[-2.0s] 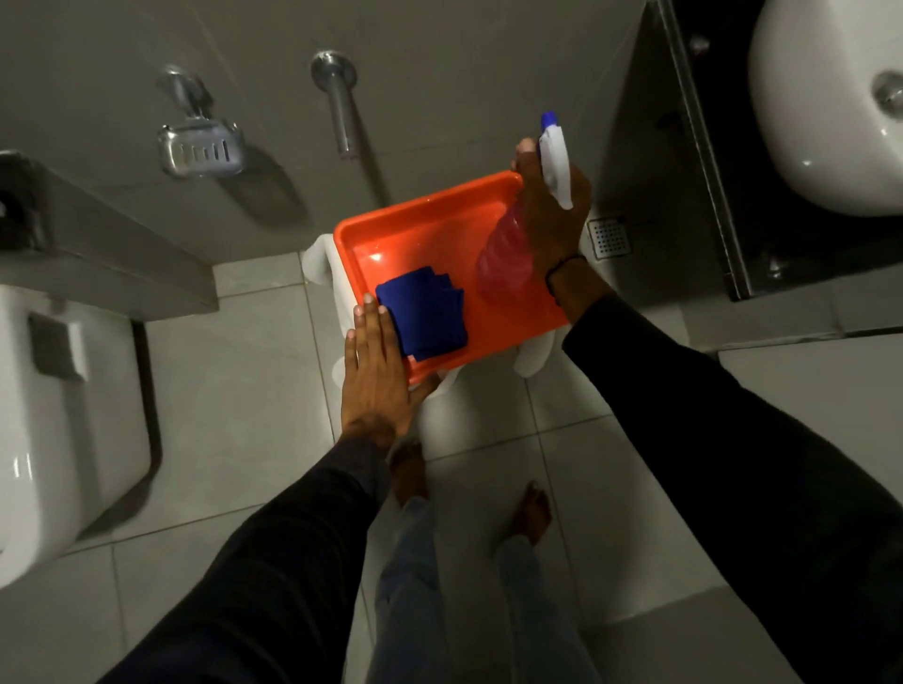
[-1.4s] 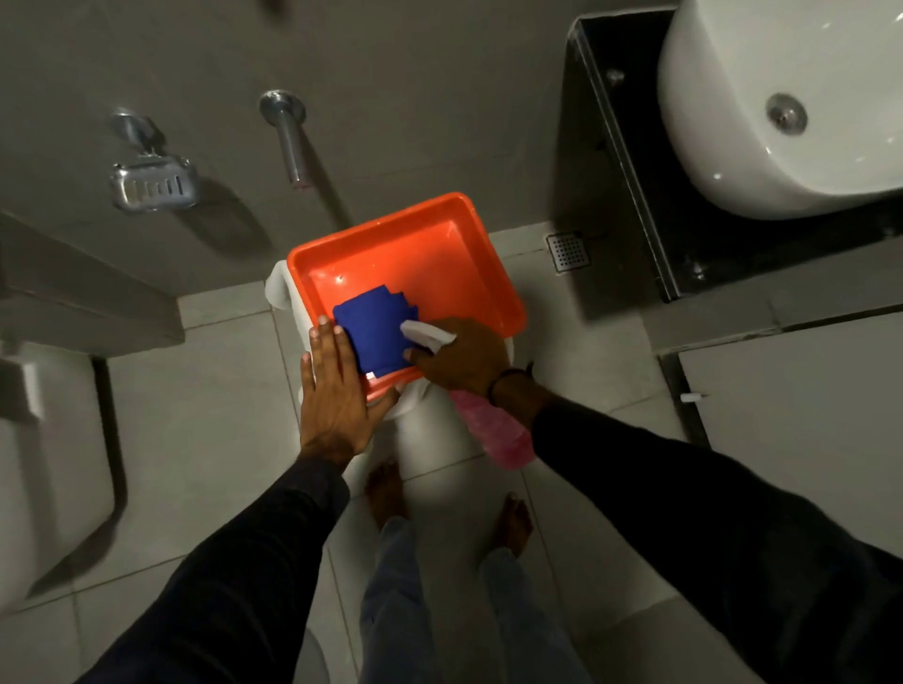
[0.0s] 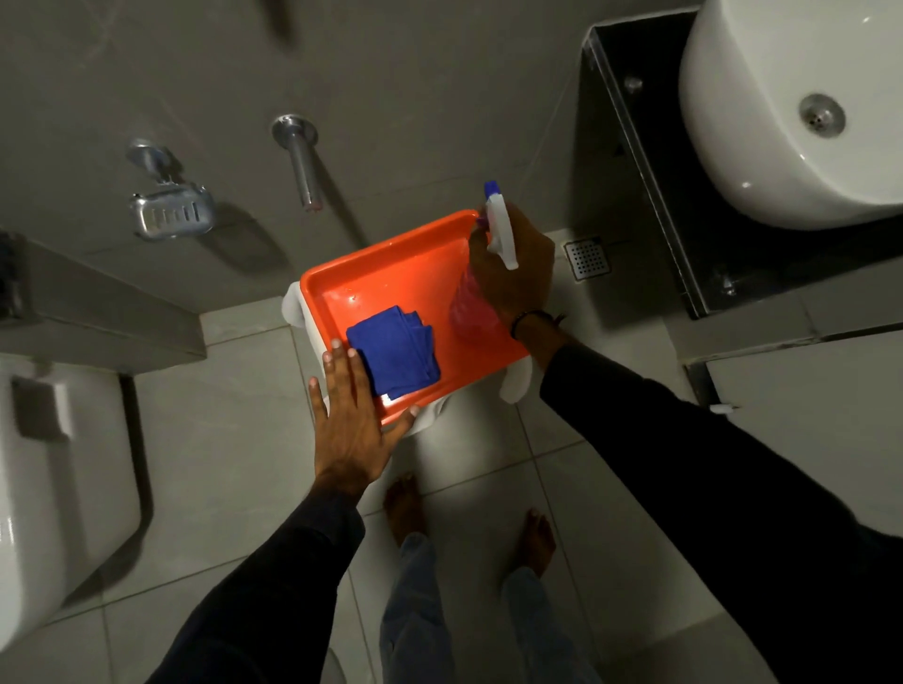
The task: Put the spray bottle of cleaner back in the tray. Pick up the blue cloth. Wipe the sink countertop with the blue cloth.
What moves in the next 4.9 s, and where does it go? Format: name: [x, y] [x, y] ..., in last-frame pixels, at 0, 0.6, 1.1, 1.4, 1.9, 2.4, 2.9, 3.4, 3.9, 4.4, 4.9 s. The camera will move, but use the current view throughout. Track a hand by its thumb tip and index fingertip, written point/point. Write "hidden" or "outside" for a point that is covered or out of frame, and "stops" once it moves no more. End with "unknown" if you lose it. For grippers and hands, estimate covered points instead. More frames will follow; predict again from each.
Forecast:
pink spray bottle: [483, 279] [495, 294] [487, 289] stops
folded blue cloth: [394, 353] [394, 353] [398, 349] [395, 349] [555, 387] [730, 322] [759, 271] [726, 291] [714, 267] [709, 242] [653, 124]
left hand: [413, 406]/[349, 351] [401, 399]/[351, 343] [365, 344]/[360, 308] [366, 348]/[356, 339] [519, 397]/[513, 368] [709, 323]/[681, 312] [717, 268]/[675, 241] [741, 318]/[720, 270] [728, 296]/[707, 246] [712, 259]/[697, 209] [662, 138]/[643, 99]
right hand: [482, 231]/[488, 230] [469, 331]/[510, 323] [408, 367]/[429, 363] [412, 358]/[440, 367] [581, 404]/[601, 410] [761, 332]/[763, 340] [845, 245]/[860, 262] [849, 120]/[862, 109] [846, 109]/[863, 94] [807, 123]/[835, 80] [803, 125]/[837, 86]

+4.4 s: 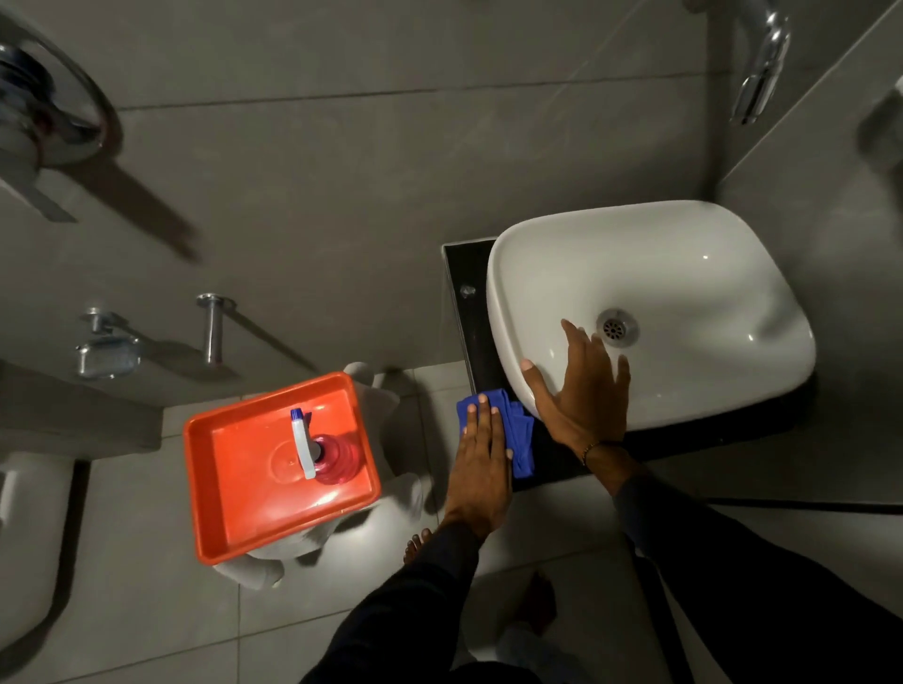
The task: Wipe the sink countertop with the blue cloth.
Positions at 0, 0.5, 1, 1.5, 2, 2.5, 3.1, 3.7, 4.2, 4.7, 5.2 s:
folded blue cloth: [495, 432] [469, 327] [466, 306] [464, 275] [466, 292] [473, 340] [511, 477] [511, 473] [559, 471] [727, 443] [760, 440]
left hand: [500, 445]/[486, 404] [474, 340]/[466, 306] [472, 325]/[464, 295] [470, 287]/[467, 258] [472, 301]/[464, 270] [480, 359]/[468, 325] [521, 498]/[504, 451] [492, 414]/[495, 363] [539, 412]/[533, 360] [534, 412]/[530, 359] [531, 409]/[528, 357]
right hand: [526, 365]/[569, 325] [529, 363]/[572, 330] [529, 360]/[574, 325] [528, 363]/[573, 319] [528, 360]/[572, 318] [538, 356]/[572, 320] [573, 364]/[587, 341] [486, 513]/[491, 462] [550, 506]/[549, 459] [716, 464]/[719, 423] [731, 457]/[741, 422]

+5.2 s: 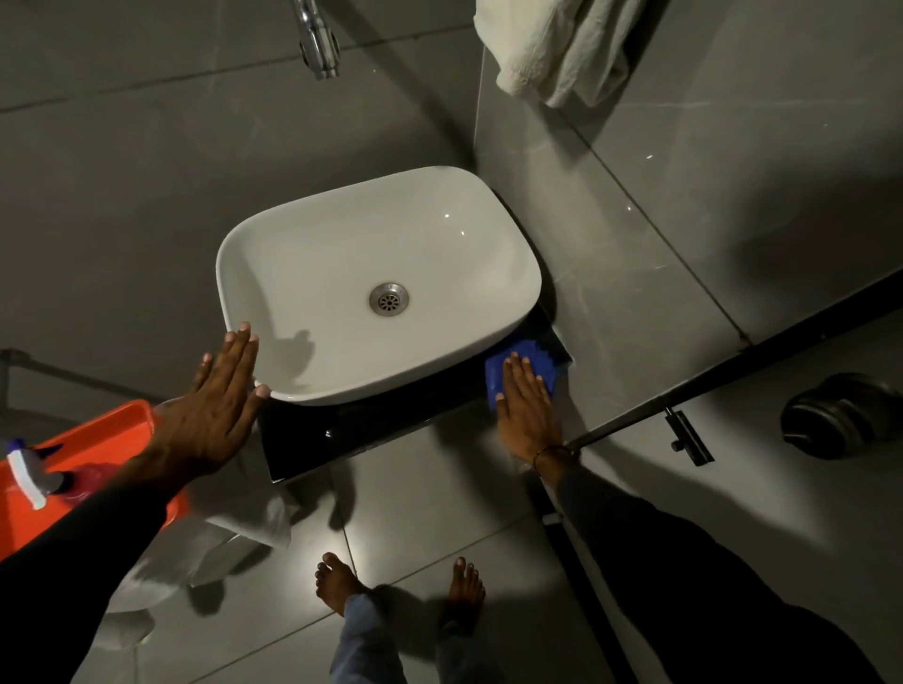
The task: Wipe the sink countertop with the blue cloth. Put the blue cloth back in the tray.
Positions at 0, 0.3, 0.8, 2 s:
folded blue cloth: [519, 375] [381, 436] [371, 436] [18, 595]
left hand: [256, 390]/[248, 339] [262, 398]/[232, 358] [368, 470]/[369, 472] outside
right hand: [498, 398]/[507, 363] [374, 469]/[366, 419] [388, 440]/[380, 416] [47, 584]/[53, 595]

